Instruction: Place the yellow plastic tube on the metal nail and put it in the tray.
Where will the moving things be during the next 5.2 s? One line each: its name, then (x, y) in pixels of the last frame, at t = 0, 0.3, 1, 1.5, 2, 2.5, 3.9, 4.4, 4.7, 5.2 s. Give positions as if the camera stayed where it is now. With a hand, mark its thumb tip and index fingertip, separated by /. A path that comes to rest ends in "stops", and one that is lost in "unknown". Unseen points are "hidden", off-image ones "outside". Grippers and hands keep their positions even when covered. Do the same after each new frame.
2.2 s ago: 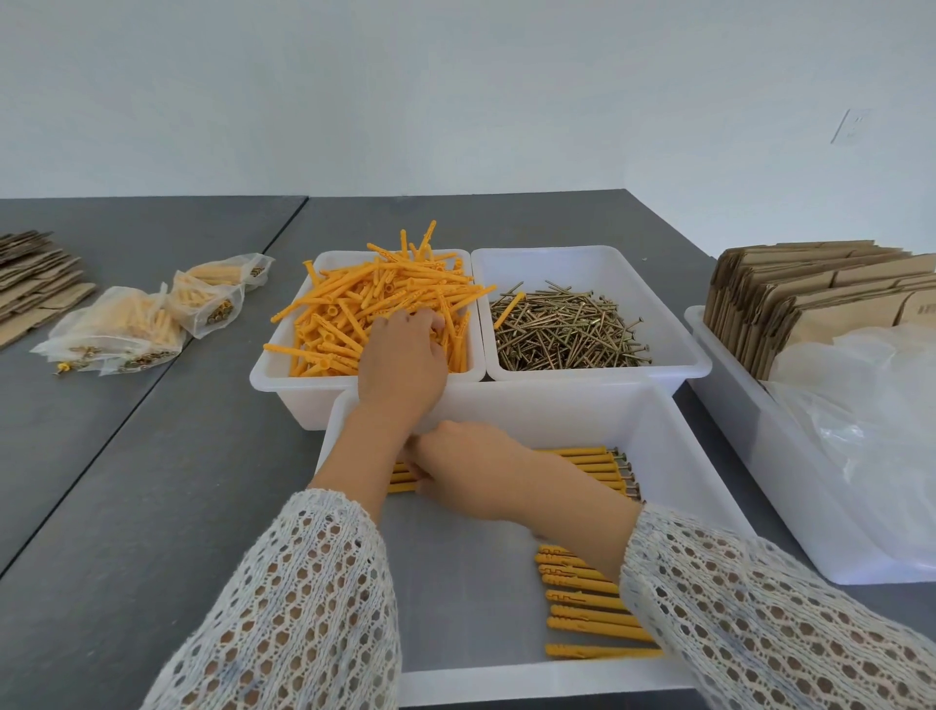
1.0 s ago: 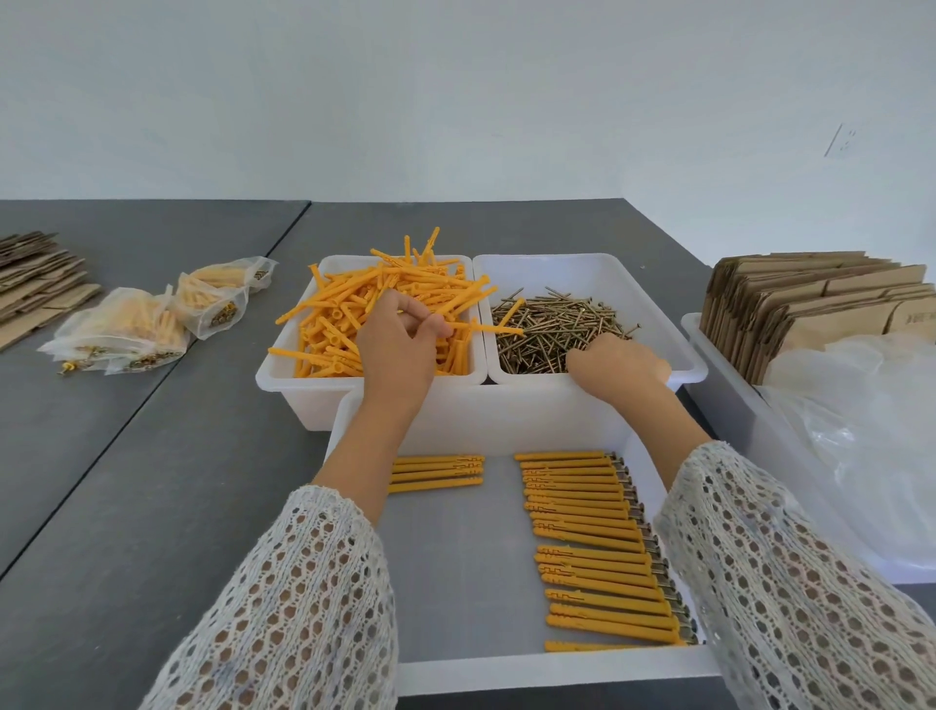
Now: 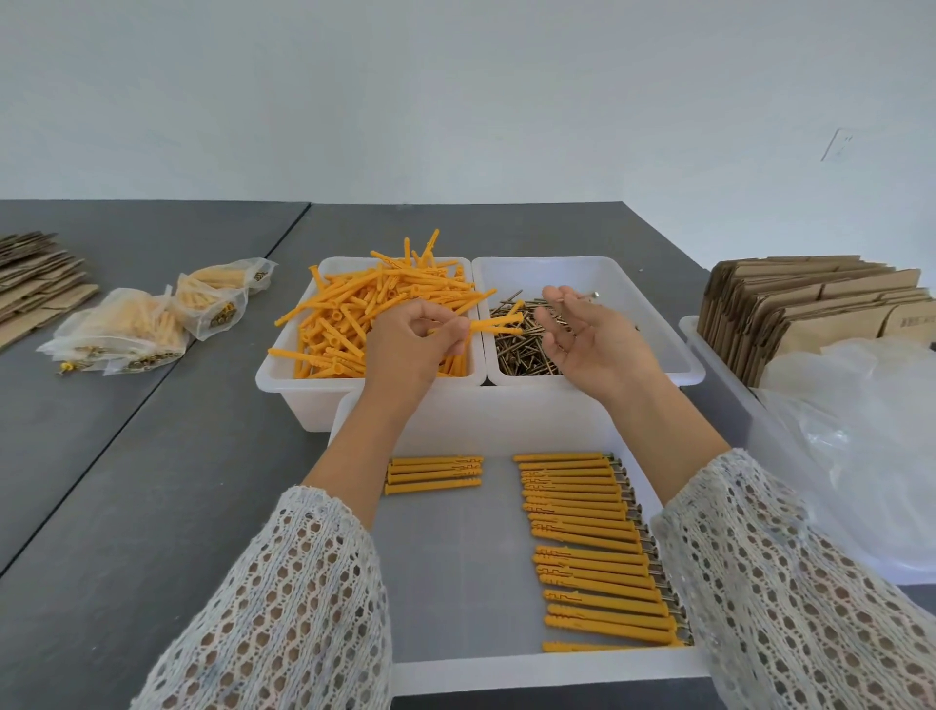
yellow plastic tube: (487, 322) (502, 323) (508, 332) (503, 333) (488, 317) (463, 530) (446, 495) stops
metal nail: (563, 300) (577, 307) (582, 305) (543, 294) (513, 273) (401, 508) hidden hidden hidden hidden
left hand: (465, 319)/(462, 324) (485, 334)/(473, 339) (489, 342)/(477, 346) (499, 354)/(489, 354) (475, 314)/(492, 321) (412, 306)/(439, 312) (430, 336)/(447, 329) (460, 349)/(460, 355) (457, 346)/(466, 351) (463, 351)/(474, 349)
right hand: (560, 298)/(559, 289) (558, 297)/(547, 294) (576, 291)/(539, 296) (515, 299)/(489, 314) (493, 306)/(480, 327) (438, 517)/(464, 514) (422, 409)/(455, 435) (550, 349)/(552, 345) (550, 349)/(560, 354) (559, 344)/(572, 365)

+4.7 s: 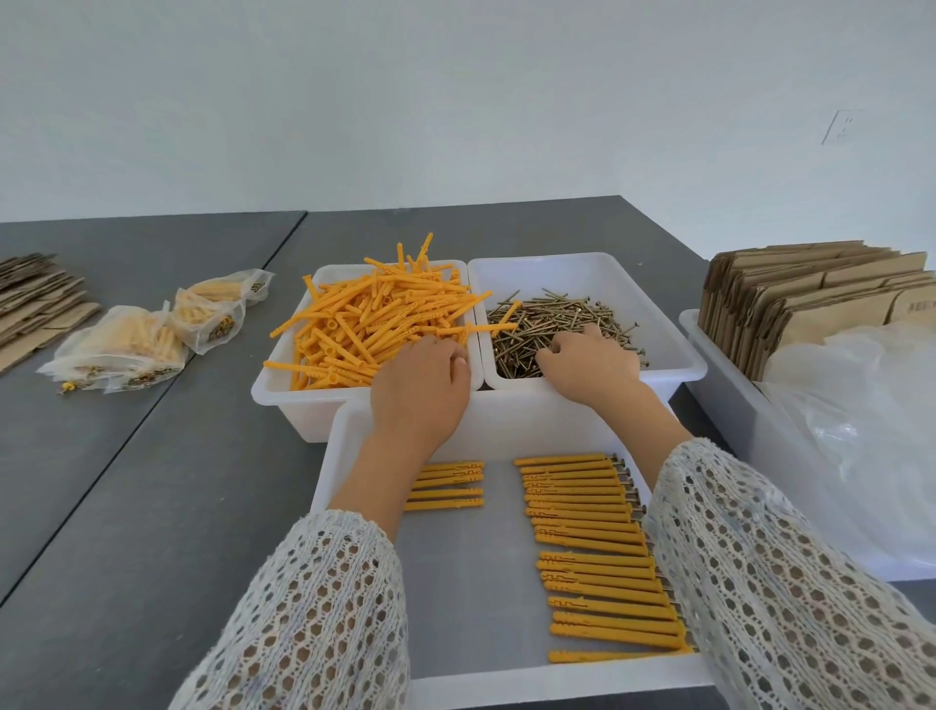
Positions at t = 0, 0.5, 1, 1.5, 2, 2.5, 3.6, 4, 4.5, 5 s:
yellow plastic tube: hidden (455, 365) (461, 353) (462, 351) (479, 354) (511, 362) (511, 362) (510, 361) (512, 360) (507, 339)
metal nail: hidden hidden hidden hidden (606, 310) (602, 313) (604, 301) (593, 296) (579, 290) (565, 283)
left hand: (453, 350)/(463, 355) (458, 356)/(470, 353) (464, 354)/(469, 344) (475, 338)/(478, 339) (488, 350)/(491, 358) (516, 358)/(520, 359) (516, 358)/(519, 366) (515, 358)/(516, 366) (516, 357)/(515, 367) (507, 342)/(496, 364)
right hand: (548, 349)/(559, 353) (557, 344)/(571, 364) (565, 339)/(572, 360) (603, 293)/(593, 313) (631, 280)/(619, 282) (633, 265)/(633, 271) (601, 306)/(590, 304) (551, 445)/(559, 439) (546, 444)/(555, 451) (578, 277)/(564, 282)

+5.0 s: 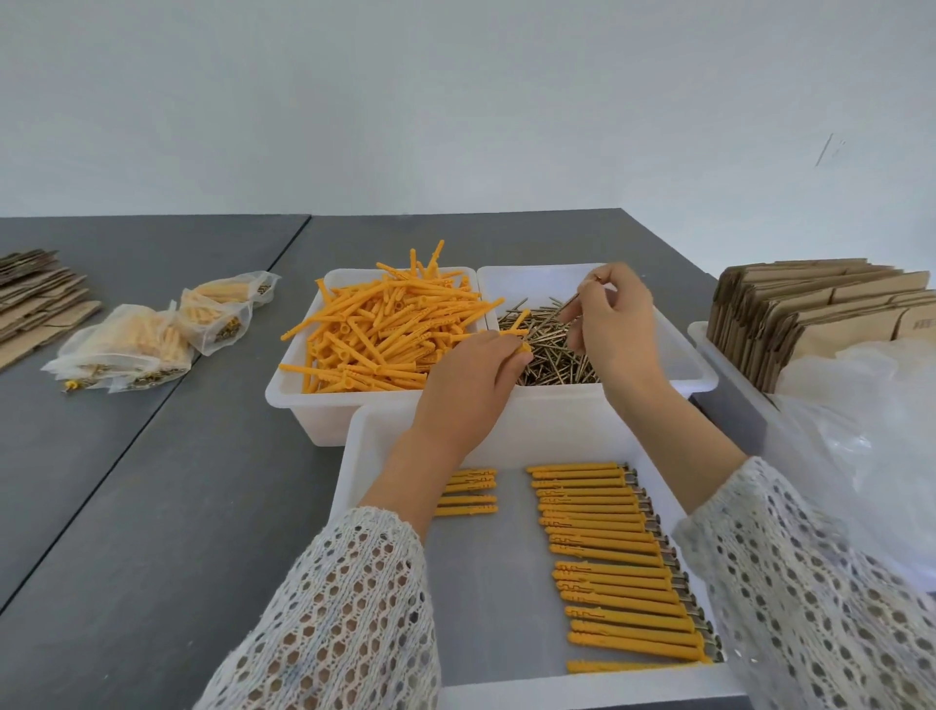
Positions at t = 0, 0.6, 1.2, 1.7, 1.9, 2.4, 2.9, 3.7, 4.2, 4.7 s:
yellow plastic tube: (522, 347) (514, 331) (513, 333) (483, 365) (473, 494) (418, 534) (422, 523) (453, 519) stops
metal nail: (582, 293) (534, 309) (523, 325) (492, 307) (437, 444) (392, 536) hidden hidden hidden hidden
yellow plastic tube: hidden hidden hidden hidden hidden hidden hidden hidden (487, 308) (500, 325)
left hand: (523, 349)/(511, 372) (513, 332)/(505, 362) (513, 335)/(504, 364) (485, 291)/(523, 314) (418, 274)/(472, 292) (429, 286)/(467, 297) (451, 326)/(468, 330) (457, 340)/(454, 356) (474, 332)/(470, 335) (478, 340)/(495, 330)
right hand: (595, 288)/(582, 291) (537, 315)/(533, 331) (535, 314)/(527, 323) (480, 355)/(483, 377) (468, 493)/(482, 507) (441, 512)/(440, 511) (438, 508)/(432, 489) (594, 356)/(599, 351) (591, 359)/(598, 378) (582, 364)/(593, 382)

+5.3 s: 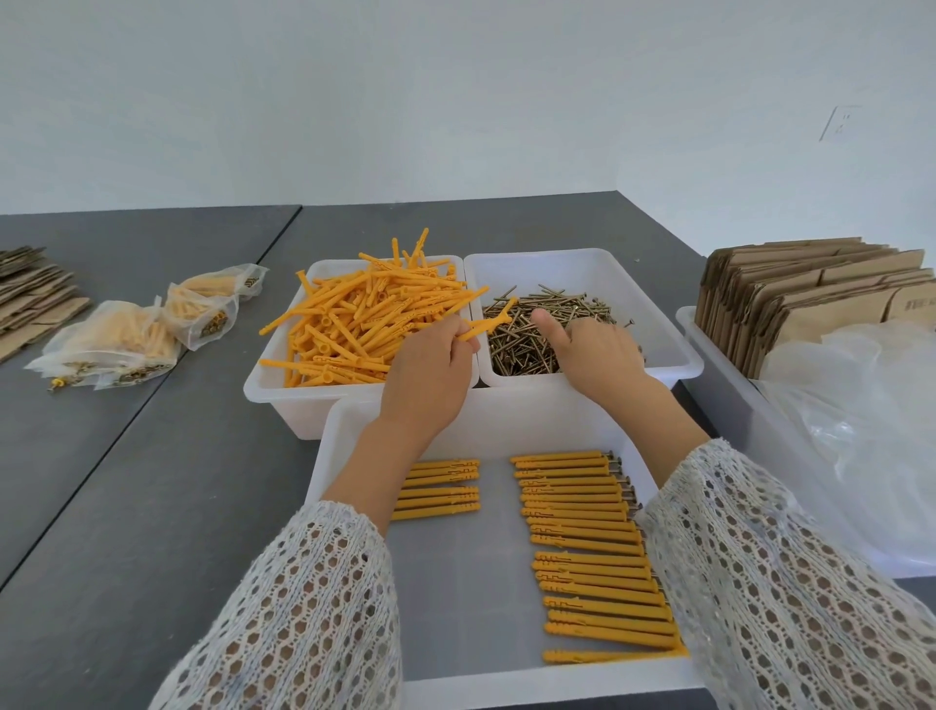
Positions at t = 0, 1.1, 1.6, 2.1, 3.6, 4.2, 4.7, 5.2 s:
yellow plastic tube: (483, 328) (492, 342) (464, 310) (450, 333) hidden (432, 521) stops
metal nail: hidden (542, 315) (499, 293) (474, 281) hidden hidden hidden hidden
left hand: (456, 336)/(476, 349) (467, 341)/(473, 371) (442, 319)/(443, 349) (453, 316)/(472, 345) (422, 318)/(447, 321) (421, 346)/(429, 331) (430, 344)/(446, 336) (433, 346)/(450, 336)
right hand: (533, 311)/(575, 362) (566, 273)/(527, 317) (457, 319)/(458, 328) (459, 321)/(463, 331) (418, 505)/(403, 496) (570, 308)/(573, 325) (575, 332)/(576, 338) (570, 335)/(575, 341)

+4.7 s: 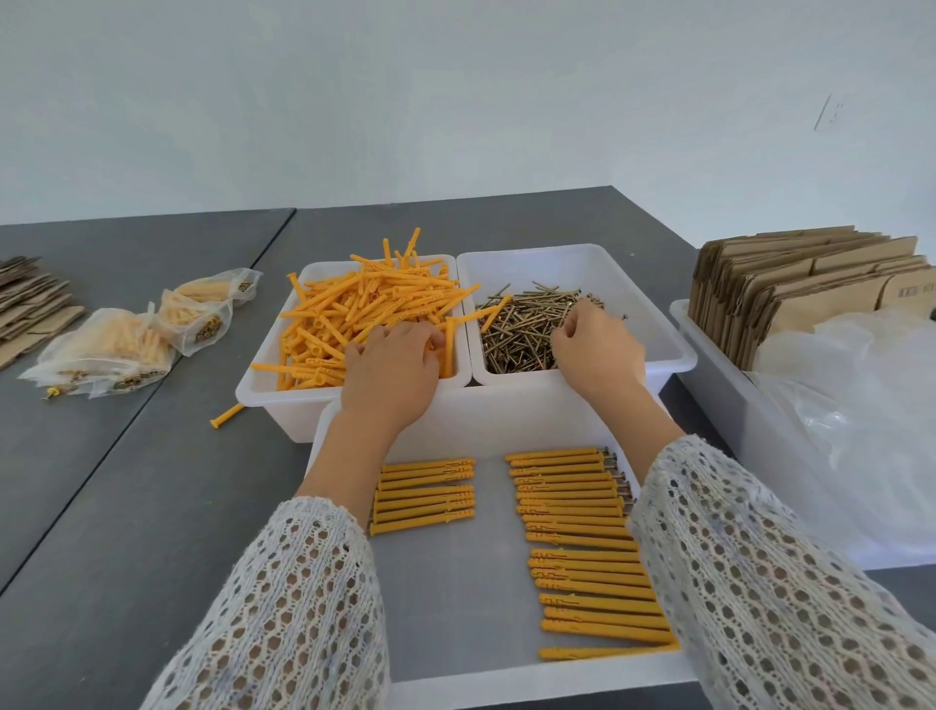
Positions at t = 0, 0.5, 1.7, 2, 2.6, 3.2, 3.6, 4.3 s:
yellow plastic tube: (465, 318) (463, 316) (450, 302) (473, 330) (473, 336) stops
left hand: (423, 343)/(439, 335) (425, 345)/(443, 335) (439, 290)/(444, 299) (486, 324)/(471, 355) (484, 339)/(473, 360) (487, 337)/(470, 363) stops
right hand: (568, 328)/(569, 334) (563, 331)/(568, 337) (549, 341)/(555, 353) (561, 330)/(562, 337) (599, 304)/(589, 301) (595, 331)/(581, 322) (594, 347)/(575, 352) (605, 294)/(594, 280)

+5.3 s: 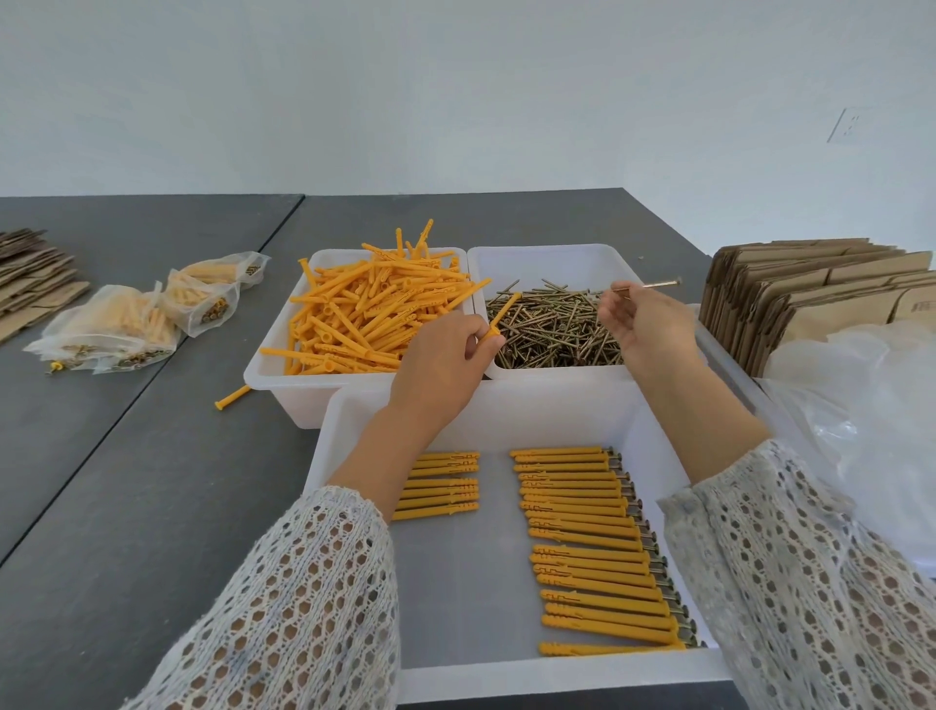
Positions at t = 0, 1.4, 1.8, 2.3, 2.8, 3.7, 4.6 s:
yellow plastic tube: (490, 331) (475, 291) (462, 332) (399, 518) (393, 537) (436, 524) (436, 524)
metal nail: (648, 285) (478, 279) (452, 271) (368, 514) hidden hidden hidden
yellow plastic tube: hidden hidden hidden hidden hidden (462, 301) (483, 328)
left hand: (498, 333)/(476, 360) (476, 295)/(461, 330) (439, 261)/(473, 307) (356, 276)/(413, 310) (398, 295)/(404, 284) (460, 312)/(459, 316) (473, 334)/(474, 335)
right hand: (624, 294)/(612, 290) (488, 298)/(487, 336) (456, 325)/(460, 341) (438, 516)/(440, 514) (424, 506)/(413, 514) (577, 341)/(572, 333) (592, 275)/(593, 318)

